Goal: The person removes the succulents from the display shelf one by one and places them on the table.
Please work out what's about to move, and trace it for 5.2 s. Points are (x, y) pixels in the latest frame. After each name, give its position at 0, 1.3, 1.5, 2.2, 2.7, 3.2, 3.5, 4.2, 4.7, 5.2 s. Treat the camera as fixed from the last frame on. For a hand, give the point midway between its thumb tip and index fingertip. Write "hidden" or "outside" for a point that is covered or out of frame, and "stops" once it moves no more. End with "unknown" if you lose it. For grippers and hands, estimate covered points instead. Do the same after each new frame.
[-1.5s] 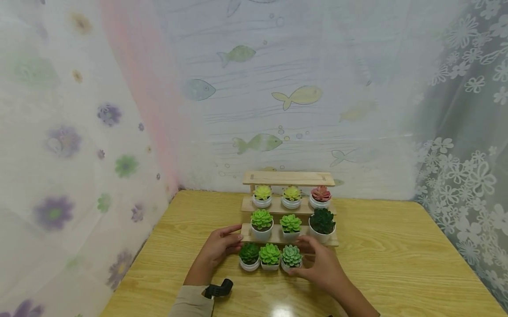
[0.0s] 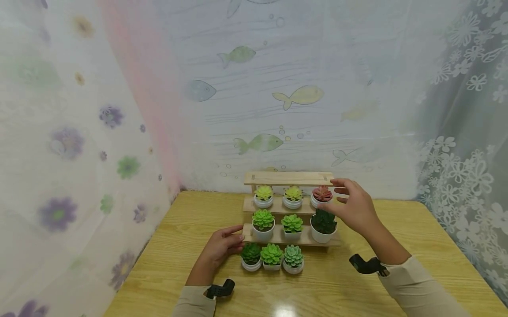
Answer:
pink succulent in white pot: (321, 196) (322, 196) (322, 196) (322, 192) (324, 192) (329, 205) (327, 216) (322, 238) (323, 248) (320, 254)
right hand: (322, 192) (317, 195) (318, 195) (319, 190) (321, 191) (324, 202) (323, 212) (317, 235) (316, 246) (313, 252)

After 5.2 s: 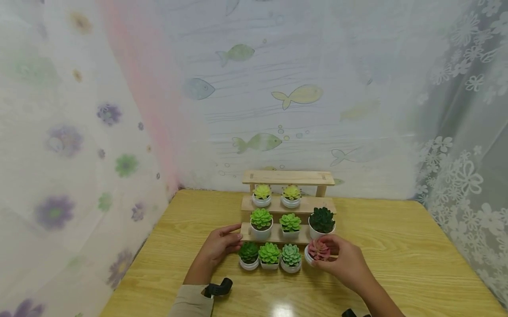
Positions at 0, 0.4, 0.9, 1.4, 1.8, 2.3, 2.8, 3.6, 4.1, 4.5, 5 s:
right hand: (311, 251) (309, 255) (309, 258) (309, 258) (312, 255) (318, 238) (302, 201) (290, 196) (289, 199) (290, 198) (295, 194)

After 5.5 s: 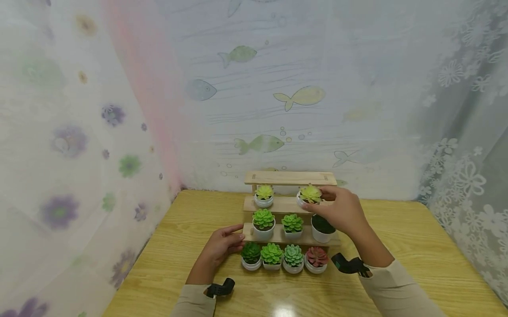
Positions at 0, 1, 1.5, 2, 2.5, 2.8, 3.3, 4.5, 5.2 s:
yellow red-tipped succulent in white pot: (310, 196) (332, 223) (342, 239) (343, 251) (342, 258) stops
right hand: (307, 197) (331, 222) (341, 239) (342, 251) (339, 259) (339, 261) (338, 261) (331, 232) (290, 200)

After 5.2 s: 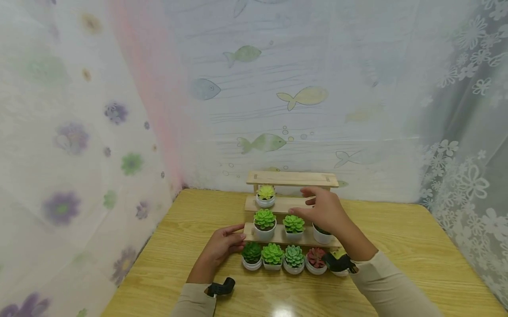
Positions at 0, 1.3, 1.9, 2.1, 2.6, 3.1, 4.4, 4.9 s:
yellow-green succulent in white pot: (265, 195) (265, 195) (268, 190) (271, 193) (273, 229) (265, 261) (258, 280) (259, 278)
right hand: (291, 200) (264, 194) (265, 191) (268, 194) (271, 228) (263, 260) (256, 283) (257, 282)

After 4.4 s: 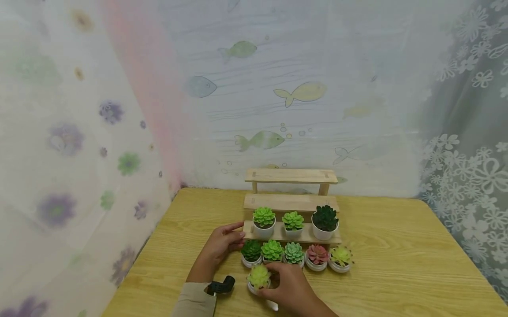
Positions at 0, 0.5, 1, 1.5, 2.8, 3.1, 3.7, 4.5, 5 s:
dark green succulent in large white pot: (325, 222) (325, 222) (325, 222) (325, 222) (325, 222) (327, 222) (322, 238) (296, 266) (289, 276)
right hand: (257, 281) (257, 280) (262, 278) (293, 229) (323, 218) (324, 218) (319, 233) (292, 263) (285, 272)

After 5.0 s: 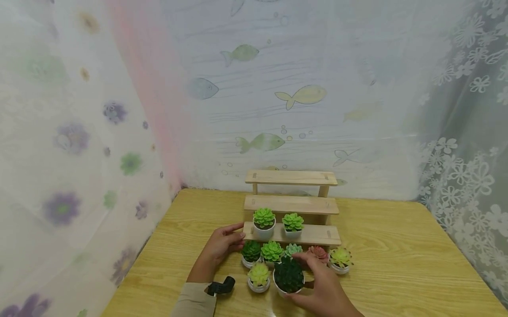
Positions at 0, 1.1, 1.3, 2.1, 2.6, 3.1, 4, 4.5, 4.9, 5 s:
green succulent in square white pot: (293, 225) (293, 225) (293, 225) (293, 225) (293, 225) (293, 225) (296, 224) (303, 230) (310, 246) (311, 248)
right hand: (285, 273) (282, 276) (282, 276) (289, 249) (292, 223) (290, 225) (291, 222) (297, 227) (305, 244) (307, 246)

